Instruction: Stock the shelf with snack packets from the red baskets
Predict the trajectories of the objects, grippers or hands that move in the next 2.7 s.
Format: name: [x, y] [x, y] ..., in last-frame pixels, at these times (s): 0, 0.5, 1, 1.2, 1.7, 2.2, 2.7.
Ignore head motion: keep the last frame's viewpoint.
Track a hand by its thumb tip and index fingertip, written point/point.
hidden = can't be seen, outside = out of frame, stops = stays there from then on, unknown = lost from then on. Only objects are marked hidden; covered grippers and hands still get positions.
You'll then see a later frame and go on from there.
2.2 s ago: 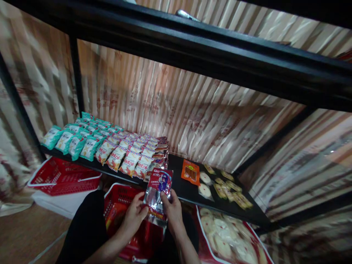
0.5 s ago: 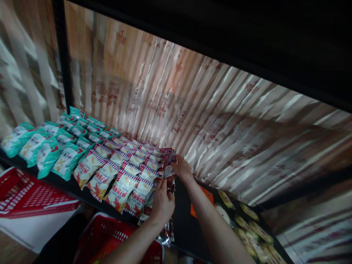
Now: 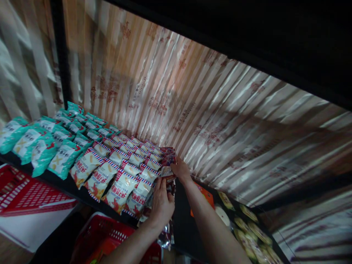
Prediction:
right hand: [173, 164]/[171, 160] [172, 168]/[176, 158] [168, 170]/[172, 163] [168, 170]/[171, 164] [166, 170]/[168, 165] stops

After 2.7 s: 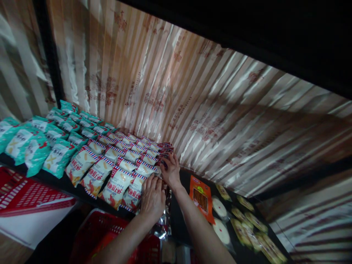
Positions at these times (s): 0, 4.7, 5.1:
orange snack stick packet: hidden outside [197, 261]
left hand: [161, 189]/[162, 180] outside outside/[176, 232]
right hand: [162, 164]/[162, 159] outside outside/[205, 255]

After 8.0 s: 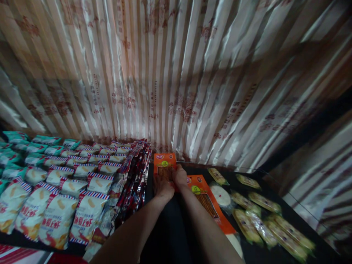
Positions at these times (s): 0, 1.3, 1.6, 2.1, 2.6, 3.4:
orange snack stick packet: [205, 202] [208, 214] [209, 214] [216, 204] [174, 185] [168, 180]
left hand: [170, 185]/[166, 178] [198, 239]/[202, 217] [196, 241]/[202, 217] [194, 219]/[198, 202] [165, 191]/[166, 183] [160, 186]/[162, 184]

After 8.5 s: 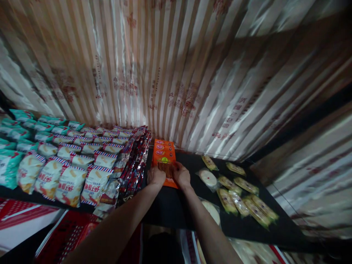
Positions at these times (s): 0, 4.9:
left hand: [161, 173]/[161, 171] [157, 195]/[156, 181]
right hand: [174, 166]/[174, 163] [178, 188]/[179, 181]

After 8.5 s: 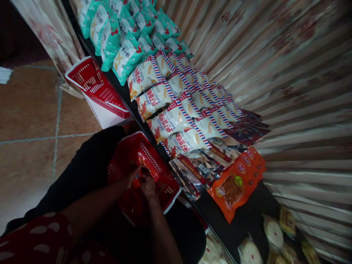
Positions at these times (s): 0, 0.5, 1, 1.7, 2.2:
orange snack stick packet: [141, 175] [135, 176] [135, 189] [199, 242] [223, 234]
right hand: [142, 178]/[139, 176] [133, 195]/[129, 189] [139, 200]/[144, 188] outside/[202, 247] [244, 254]/[232, 238]

